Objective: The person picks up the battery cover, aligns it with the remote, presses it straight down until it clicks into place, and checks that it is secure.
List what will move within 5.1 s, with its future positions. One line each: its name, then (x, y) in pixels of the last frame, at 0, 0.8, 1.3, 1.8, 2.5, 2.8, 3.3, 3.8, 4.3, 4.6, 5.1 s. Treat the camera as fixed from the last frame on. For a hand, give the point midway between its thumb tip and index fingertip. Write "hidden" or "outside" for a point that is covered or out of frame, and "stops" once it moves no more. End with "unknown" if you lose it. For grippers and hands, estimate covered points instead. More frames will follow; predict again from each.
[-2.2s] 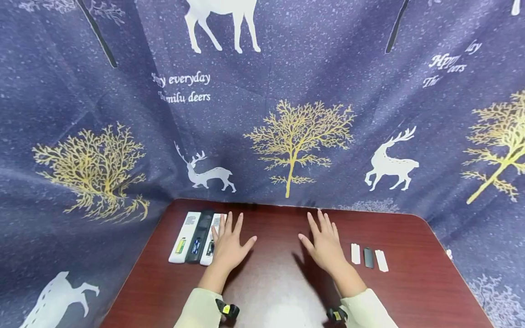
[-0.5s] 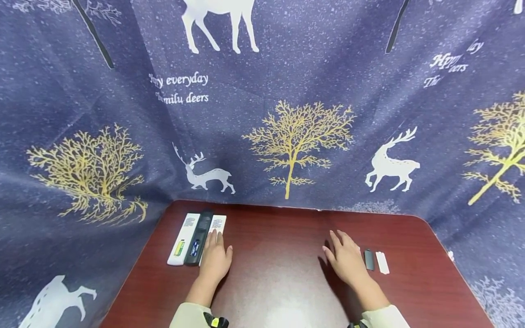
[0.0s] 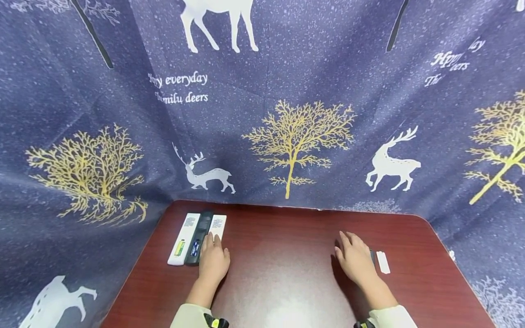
white remote with dark batteries: (216, 231) (216, 231) (216, 231) (216, 236) (217, 237) (218, 237) (220, 238) (221, 238) (225, 239) (229, 237) (234, 235)
white battery cover: (356, 255) (356, 255) (356, 255) (354, 253) (354, 253) (353, 252) (352, 252) (351, 251) (351, 249) (348, 246) (341, 243)
left hand: (219, 244) (219, 246) (218, 247) (217, 248) (216, 248) (216, 248) (217, 246) (217, 242) (220, 239) (223, 237) (227, 234)
right hand: (339, 240) (352, 246) (357, 248) (356, 250) (353, 252) (352, 253) (352, 254) (350, 249) (349, 249) (346, 245) (339, 241)

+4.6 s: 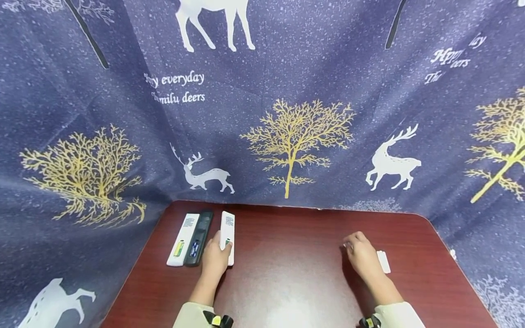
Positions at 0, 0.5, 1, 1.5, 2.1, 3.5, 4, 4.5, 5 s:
white remote with dark batteries: (227, 238) (233, 236) (242, 234) (253, 236) (261, 237) (275, 238) stops
white battery cover: (348, 246) (341, 243) (332, 242) (323, 242) (310, 243) (283, 247) (279, 248) stops
left hand: (223, 238) (226, 234) (234, 234) (245, 236) (254, 238) (268, 246) stops
right hand: (346, 245) (339, 240) (330, 239) (323, 237) (310, 236) (284, 237) (281, 238) stops

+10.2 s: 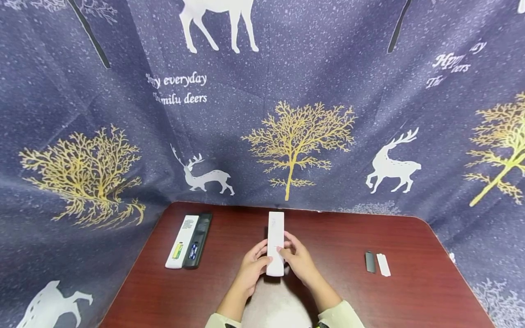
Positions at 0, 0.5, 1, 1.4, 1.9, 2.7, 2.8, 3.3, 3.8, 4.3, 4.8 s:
white remote with dark batteries: (276, 243) (274, 243) (271, 244) (268, 246) (267, 246) (265, 247) stops
white battery cover: (276, 256) (274, 256) (270, 257) (268, 257) (267, 258) (265, 258) stops
left hand: (269, 250) (267, 249) (265, 249) (264, 250) (262, 251) (261, 252) (260, 252) (257, 252) stops
right hand: (279, 241) (278, 245) (275, 250) (273, 253) (271, 254) stops

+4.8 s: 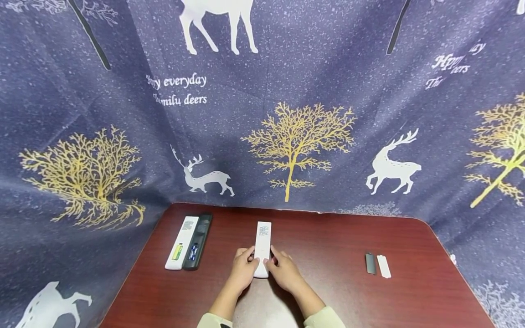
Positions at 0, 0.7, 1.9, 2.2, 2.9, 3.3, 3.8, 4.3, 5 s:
left hand: (255, 254) (252, 252) (236, 243) (230, 240) (216, 236) (206, 236) (192, 237) (182, 239) (171, 242)
right hand: (267, 254) (269, 253) (290, 246) (297, 246) (313, 244) (322, 244) (337, 244) (354, 245) (370, 250)

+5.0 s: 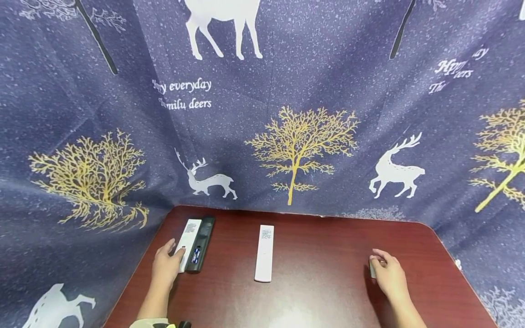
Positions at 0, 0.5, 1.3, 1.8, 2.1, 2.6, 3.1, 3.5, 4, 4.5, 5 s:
white battery cover: (387, 271) (387, 271) (386, 269) (386, 268) (386, 266) (389, 267) (388, 267) (387, 266) (387, 265) (388, 263) (386, 260)
left hand: (174, 245) (171, 250) (172, 255) (174, 256) (176, 257) (176, 258) (177, 258) (176, 258) (176, 257) (173, 254) (171, 253)
right hand: (374, 254) (387, 258) (391, 261) (390, 264) (388, 264) (389, 264) (389, 264) (388, 264) (389, 264) (389, 263) (387, 258)

